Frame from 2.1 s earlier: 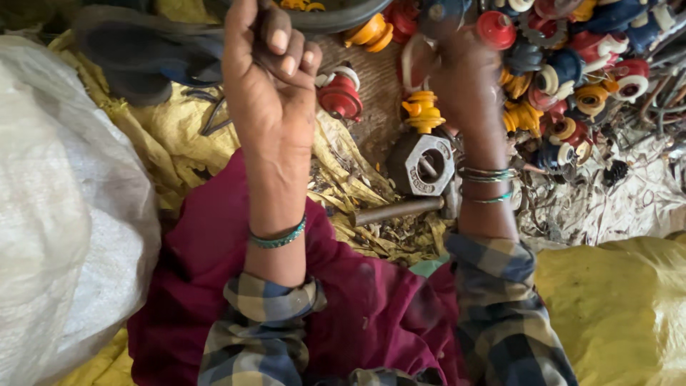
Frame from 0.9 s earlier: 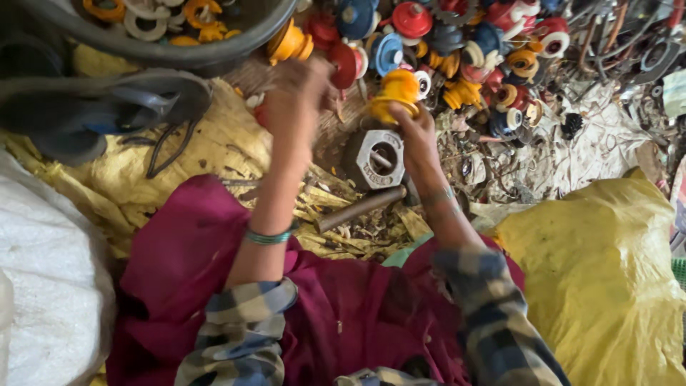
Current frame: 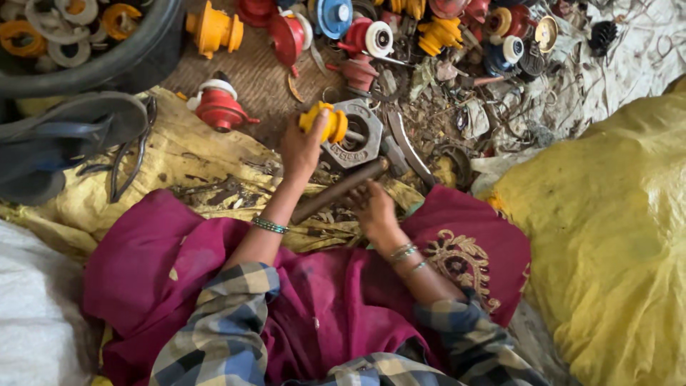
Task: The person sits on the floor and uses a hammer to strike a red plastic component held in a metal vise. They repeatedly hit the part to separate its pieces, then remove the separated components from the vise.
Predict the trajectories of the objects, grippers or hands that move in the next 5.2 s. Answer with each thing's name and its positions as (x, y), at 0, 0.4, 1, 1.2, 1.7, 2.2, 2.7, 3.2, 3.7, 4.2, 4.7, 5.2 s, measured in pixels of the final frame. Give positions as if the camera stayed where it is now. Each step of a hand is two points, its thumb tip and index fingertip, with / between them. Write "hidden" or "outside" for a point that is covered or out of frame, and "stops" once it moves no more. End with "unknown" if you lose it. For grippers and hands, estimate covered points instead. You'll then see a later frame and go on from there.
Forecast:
yellow plastic gas regulator: (325, 123) (322, 125) (329, 132) (326, 131) (332, 127) (334, 123) (321, 116) (316, 132) (309, 108) (265, 64) (280, 75) (268, 81)
faded red gas regulator: (358, 73) (358, 73) (358, 73) (358, 73) (358, 73) (358, 73) (358, 73) (358, 73) (358, 73) (358, 73) (363, 71) (367, 61)
hammer with wooden handle: (349, 184) (348, 185) (364, 192) (381, 192) (391, 191) (371, 187) (359, 180) (411, 164) (402, 164) (382, 167) (372, 179) (372, 179)
left hand: (323, 115)/(310, 114) (314, 108)/(311, 107) (317, 106)/(323, 113) (311, 104)/(321, 116) (310, 103)/(321, 120) (311, 100)/(322, 112) (302, 98)/(304, 101) (314, 98)/(298, 108) (320, 127)/(299, 82) (291, 93)/(287, 71) (315, 101)/(310, 89) (338, 89)/(322, 61)
right hand: (372, 177)/(364, 177) (351, 172)/(356, 172) (375, 171)/(371, 172) (396, 167)/(386, 171) (396, 210)/(421, 170) (385, 202)/(404, 167) (370, 186)/(386, 163) (418, 167)/(447, 136) (400, 165)/(415, 154) (390, 158)/(404, 124) (357, 68)/(395, 53) (361, 78)/(402, 44)

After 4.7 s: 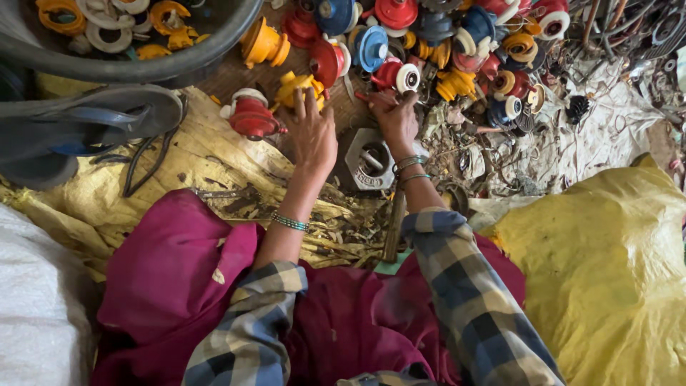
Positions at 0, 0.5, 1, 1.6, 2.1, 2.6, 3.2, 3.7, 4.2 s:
faded red gas regulator: (382, 102) (395, 95) (365, 153) (345, 156) (338, 152) (345, 151) (345, 147) (351, 158) (350, 159)
hammer with wooden handle: (398, 214) (398, 214) (398, 214) (399, 188) (405, 193) (411, 201) (444, 203) (426, 207) (497, 222)
left hand: (327, 121)/(324, 108) (357, 114)/(346, 85) (378, 147)/(372, 138) (345, 123)/(342, 129) (326, 123)/(331, 144) (335, 127)/(334, 139) (334, 125)/(334, 123) (343, 140)/(342, 132) (342, 142)/(343, 132)
right hand: (370, 97)/(406, 89) (377, 107)/(419, 84) (404, 176)/(427, 141) (391, 191)/(382, 195) (391, 185)/(386, 187) (381, 218)/(401, 203) (401, 224)/(423, 208) (386, 229)/(409, 213) (429, 236)/(454, 226)

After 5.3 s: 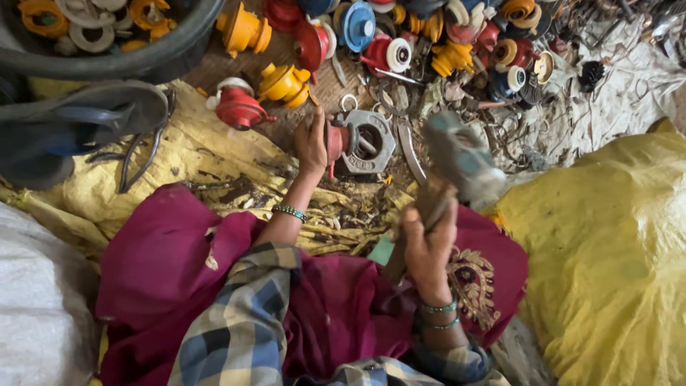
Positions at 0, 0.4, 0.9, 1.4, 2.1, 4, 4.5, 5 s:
hammer with wooden handle: (434, 198) (379, 188) (379, 190) (508, 204) (492, 193) (609, 227) (415, 177) (386, 183)
right hand: (408, 210)/(424, 192) (369, 196)/(380, 184) (385, 197)/(388, 185) (453, 209)/(446, 205) (444, 197)/(441, 179) (583, 246)/(589, 214) (408, 185)/(407, 180) (387, 188)/(391, 181)

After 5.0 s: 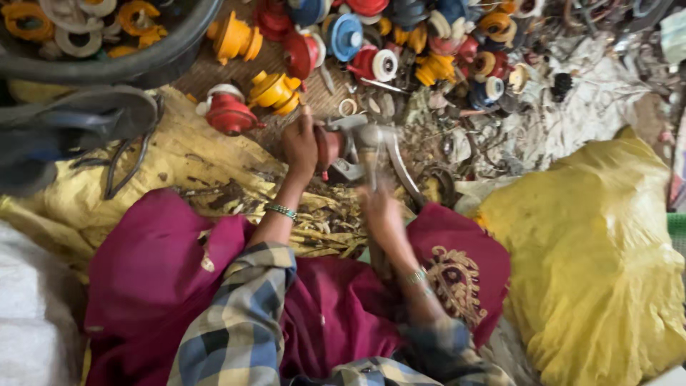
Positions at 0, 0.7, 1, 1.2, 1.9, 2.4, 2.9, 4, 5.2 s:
faded red gas regulator: (328, 146) (310, 134) (314, 110) (324, 101) (322, 111) (299, 97) (301, 136) (319, 154) (328, 144)
hammer with wooden handle: (374, 188) (354, 198) (354, 194) (353, 193) (340, 193) (327, 189) (338, 189) (348, 193) (377, 202)
left hand: (306, 109)/(318, 122) (292, 112)/(296, 119) (314, 117)/(297, 99) (324, 120)/(299, 93) (340, 94)/(331, 83) (309, 111)/(308, 92) (310, 124)/(299, 139) (298, 123)/(313, 134) (312, 110)/(317, 132)
right hand: (375, 192)/(378, 186) (352, 199)/(350, 204) (351, 197)/(349, 203) (350, 195)/(348, 203) (342, 190)/(334, 198) (327, 181)/(319, 193) (339, 176)/(330, 187) (350, 183)/(341, 194) (361, 203)/(369, 196)

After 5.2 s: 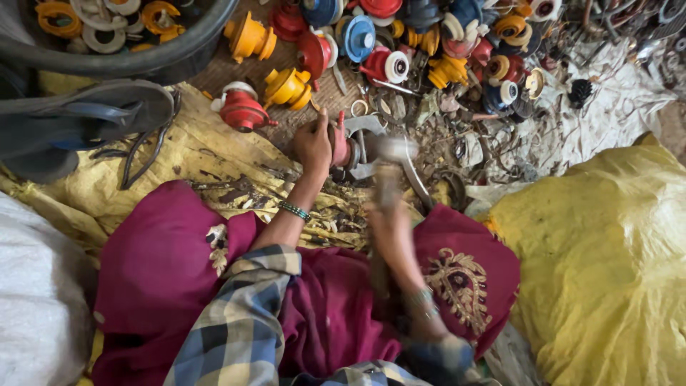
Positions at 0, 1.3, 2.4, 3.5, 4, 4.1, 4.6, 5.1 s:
faded red gas regulator: (339, 146) (339, 144) (338, 143) (337, 142) (331, 133) (329, 136) (340, 142) (341, 139)
hammer with wooden handle: (386, 204) (392, 197) (602, 232) (419, 189) (380, 196) (413, 192) (562, 206) (577, 186)
left hand: (325, 111)/(329, 134) (320, 106)/(322, 130) (316, 105)/(325, 122) (311, 100)/(322, 119) (304, 99)/(314, 109) (298, 96)/(309, 118) (314, 100)/(329, 124) (315, 96)/(331, 122)
right hand: (370, 204)/(377, 198) (379, 196)/(383, 187) (511, 228)/(508, 199) (416, 202)/(412, 199) (381, 188)/(385, 191) (412, 195)/(403, 207) (490, 225)/(470, 223) (523, 221)/(551, 209)

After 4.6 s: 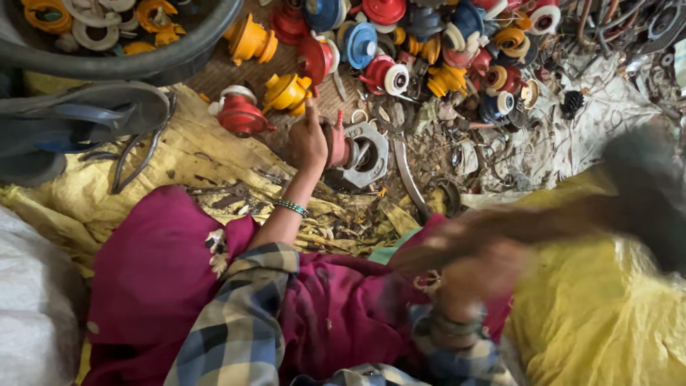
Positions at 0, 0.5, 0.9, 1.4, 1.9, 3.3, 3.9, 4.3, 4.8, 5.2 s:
faded red gas regulator: (337, 145) (338, 143) (336, 141) (340, 143) (337, 142) (303, 135) (309, 129) (326, 135) (335, 137) (337, 140)
hammer with wooden handle: (557, 220) (572, 201) (382, 198) (609, 248) (533, 197) (376, 203) (375, 205) (374, 205) (375, 190) (506, 205)
left hand: (311, 102)/(325, 126) (312, 99)/(328, 125) (321, 100)/(324, 124) (315, 100)/(326, 129) (309, 98)/(320, 127) (312, 125)/(298, 124) (313, 110)/(302, 99) (314, 103)/(315, 114) (328, 106)/(329, 116) (325, 109)/(326, 118)
right hand: (486, 236)/(466, 234) (519, 233)/(547, 223) (381, 193)/(383, 193) (596, 263)/(577, 227) (503, 224)/(518, 207) (375, 189)/(367, 199) (372, 192)/(365, 203) (366, 198)/(366, 206) (368, 196)/(372, 193) (476, 235)/(476, 213)

